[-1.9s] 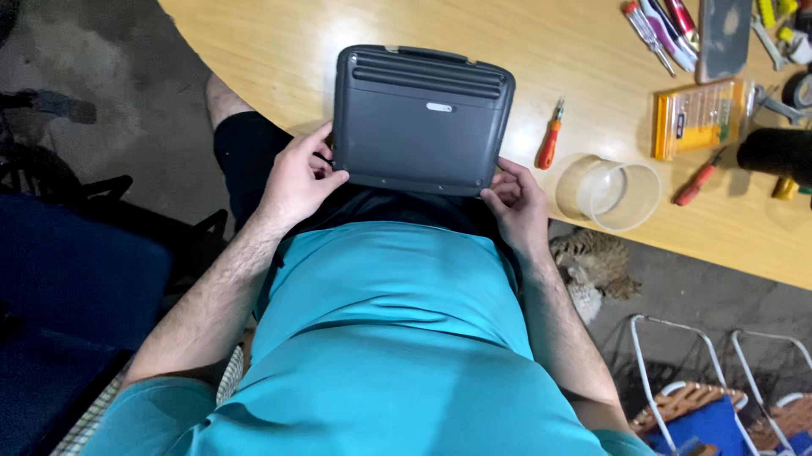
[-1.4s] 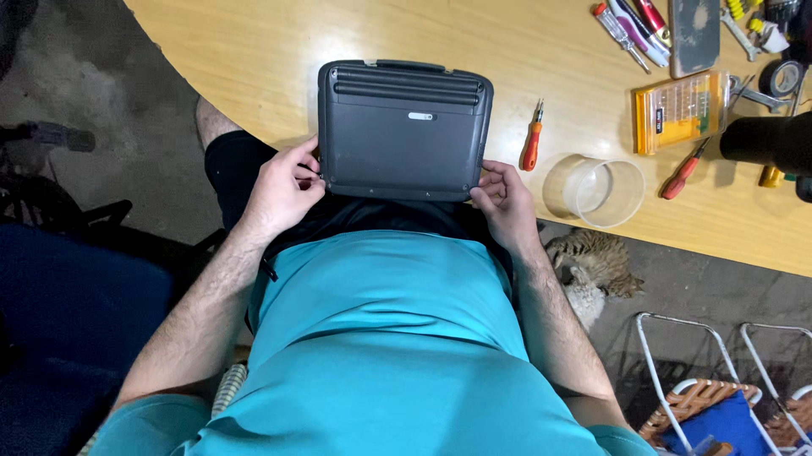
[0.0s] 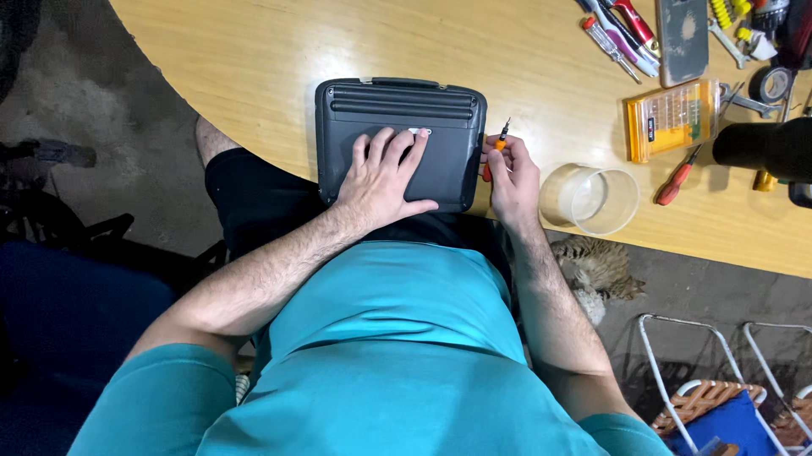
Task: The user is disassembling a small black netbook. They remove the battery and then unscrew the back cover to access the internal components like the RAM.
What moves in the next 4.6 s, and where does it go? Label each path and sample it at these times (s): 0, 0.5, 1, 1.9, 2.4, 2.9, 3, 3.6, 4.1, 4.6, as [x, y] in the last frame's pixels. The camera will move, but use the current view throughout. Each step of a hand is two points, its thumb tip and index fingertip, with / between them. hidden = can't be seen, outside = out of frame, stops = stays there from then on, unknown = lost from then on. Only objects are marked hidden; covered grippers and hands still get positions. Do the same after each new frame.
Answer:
long black netbook battery: [401, 103] [401, 103] [401, 103] [401, 103] [404, 101] [409, 80] [408, 100] [411, 180] [423, 183] [420, 179]
orange-handled screwdriver: [497, 149] [478, 148] [444, 154] [445, 156] [453, 153] [514, 145] [514, 145] [504, 154] stops
left hand: [431, 208]/[426, 134] [432, 206]/[426, 134] [429, 206]/[426, 134] [426, 203]/[426, 136] [393, 113]/[388, 83] [390, 100]/[390, 97] [384, 123]/[393, 122] [355, 180]/[361, 166] [339, 171]/[366, 155] [364, 191]/[366, 158]
right hand: [495, 151]/[490, 139] [469, 157]/[483, 134] [440, 159]/[442, 141] [440, 159]/[445, 132] [446, 158]/[458, 129] [504, 148]/[523, 127] [500, 147]/[524, 125] [478, 178]/[467, 165] [504, 180]/[484, 162] [500, 178]/[482, 164]

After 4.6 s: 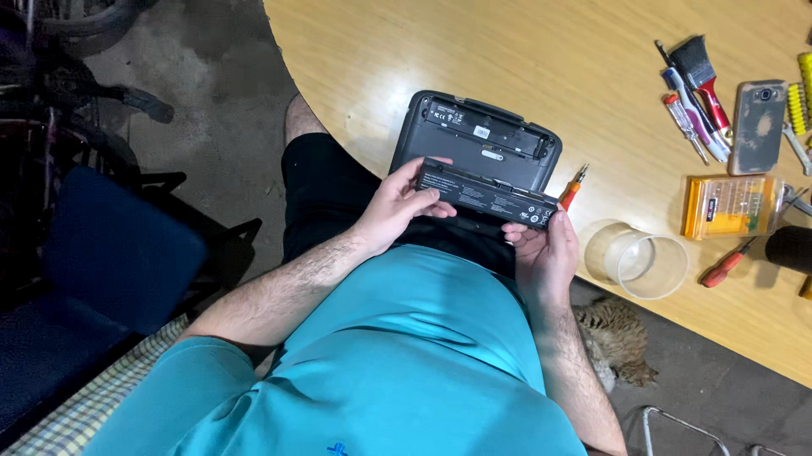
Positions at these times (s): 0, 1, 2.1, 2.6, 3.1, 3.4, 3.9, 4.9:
small black netbook: [478, 155] [478, 155] [478, 155] [478, 155] [472, 162] [477, 163] [490, 173] [488, 171]
long black netbook battery: [487, 196] [472, 197] [327, 42] [328, 34] stops
orange-handled screwdriver: [571, 191] [571, 191] [571, 191] [571, 191] [574, 192] [583, 184] [571, 195] [559, 166]
left hand: [438, 192]/[448, 164] [409, 162]/[427, 167] [336, 74]/[309, 42] [339, 60]/[312, 31] [414, 160]/[401, 124] [426, 151]/[408, 100] [453, 158]/[435, 93] [452, 158]/[435, 92]
right hand: [561, 215]/[545, 199] [542, 214]/[523, 197] [550, 213]/[482, 195] [517, 217]/[476, 229] [565, 195]/[584, 186] [577, 187]/[585, 183] [573, 195]/[575, 175] [549, 160]/[553, 156]

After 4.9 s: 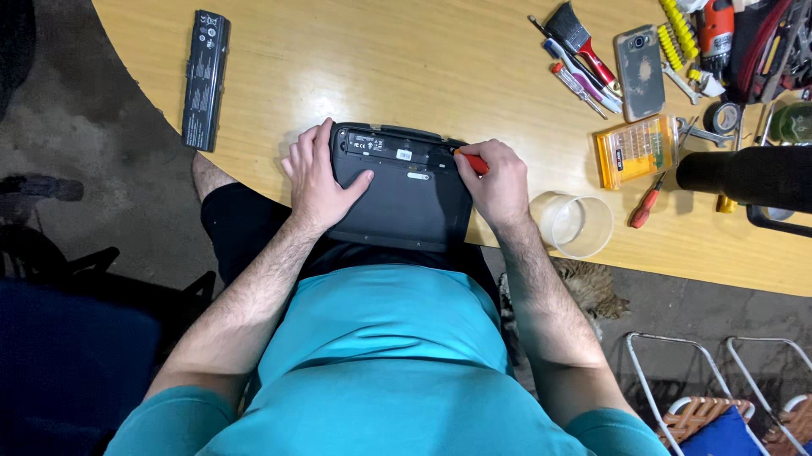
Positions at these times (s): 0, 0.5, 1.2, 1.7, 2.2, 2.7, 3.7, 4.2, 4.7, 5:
orange-handled screwdriver: [469, 160] [468, 162] [467, 166] [465, 176] [464, 180] [464, 156] [448, 142] stops
right hand: [459, 156]/[462, 151] [456, 158]/[460, 154] [455, 162]/[458, 158] [455, 171]/[457, 166] [454, 174]/[455, 170] [451, 154]/[460, 151] [448, 149]/[446, 132] [449, 152]/[446, 139] [451, 151]/[446, 141] [454, 148]/[453, 141]

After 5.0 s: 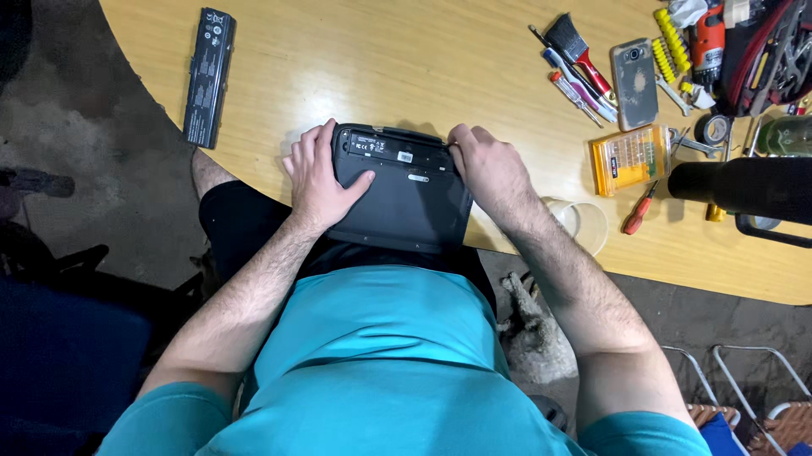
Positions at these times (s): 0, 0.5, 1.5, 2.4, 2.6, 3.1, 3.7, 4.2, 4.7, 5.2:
orange-handled screwdriver: [450, 144] [451, 141] [475, 176] [463, 181] [455, 185] [470, 214] [616, 250] [564, 228] [503, 236] [547, 216]
clear plastic cup: [580, 225] [580, 225] [580, 225] [580, 225] [580, 225] [580, 225] [573, 229] [526, 207] [518, 203] [553, 174]
left hand: [368, 177]/[333, 120] [394, 190]/[409, 171] [429, 193]/[431, 167] [427, 178]/[428, 158] [428, 173]/[430, 159] [431, 176]/[429, 175] [434, 179]/[434, 180] [522, 210]/[518, 201] [438, 211]/[434, 199] [412, 218]/[412, 179]
right hand: [456, 150]/[455, 143] [454, 150]/[452, 139] [470, 177]/[476, 167] [464, 176]/[470, 174] [455, 180]/[461, 178] [461, 223]/[474, 180] [590, 253]/[607, 242] [536, 225]/[550, 225] [489, 235]/[499, 234] [527, 201]/[542, 222]

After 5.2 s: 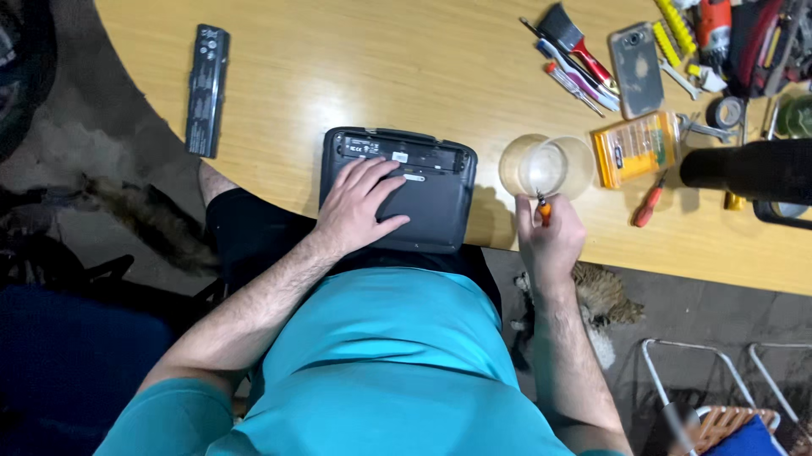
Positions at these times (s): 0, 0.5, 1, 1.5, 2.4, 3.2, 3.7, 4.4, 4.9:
orange-handled screwdriver: [544, 210] [449, 169] [447, 166] [445, 165] [426, 151] [428, 154] hidden hidden [431, 152]
left hand: [406, 218]/[403, 178] [396, 199]/[395, 167] [404, 204]/[404, 165] [403, 203]/[403, 165] [410, 199]/[408, 164] stops
right hand: [523, 196]/[539, 217] [433, 170]/[442, 161] [433, 166]/[439, 160] [434, 164]/[440, 158] [413, 153]/[426, 137] [420, 159]/[422, 136] [419, 146]/[422, 135] [427, 147]/[425, 133] [428, 156]/[422, 139]

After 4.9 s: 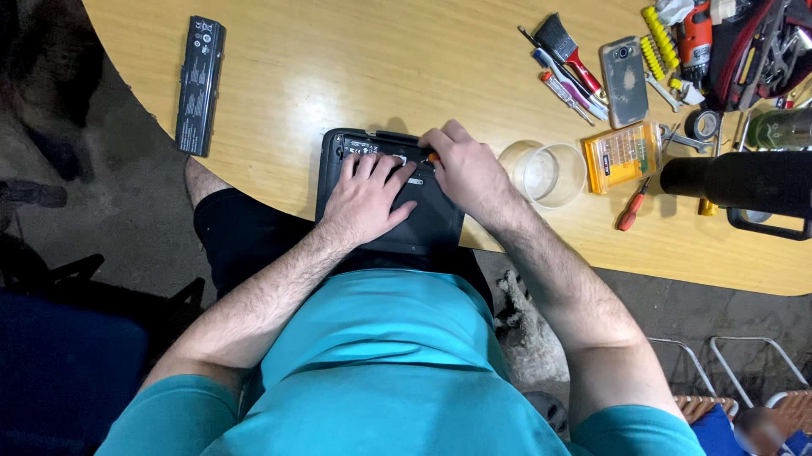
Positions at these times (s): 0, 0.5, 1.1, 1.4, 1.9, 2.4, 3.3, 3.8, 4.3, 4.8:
orange-handled screwdriver: [434, 157] [434, 160] [457, 180] [444, 186] [441, 195] [445, 207] [571, 186] [438, 177] [381, 143] [378, 141]
left hand: [411, 204]/[413, 168] [410, 203]/[411, 167] [410, 189]/[407, 165] [409, 184]/[409, 172] [403, 177]/[403, 175] [419, 205]/[411, 206] [428, 211]/[411, 211] [395, 184]/[378, 161] [389, 186]/[371, 155] [389, 187]/[372, 155]
right hand: [431, 161]/[426, 144] [438, 163]/[437, 153] [455, 177]/[454, 173] [443, 185]/[444, 178] [439, 192]/[443, 191] [413, 209]/[416, 201] [551, 179]/[561, 178] [427, 180]/[422, 167] [384, 146]/[380, 142] [378, 147]/[376, 144]

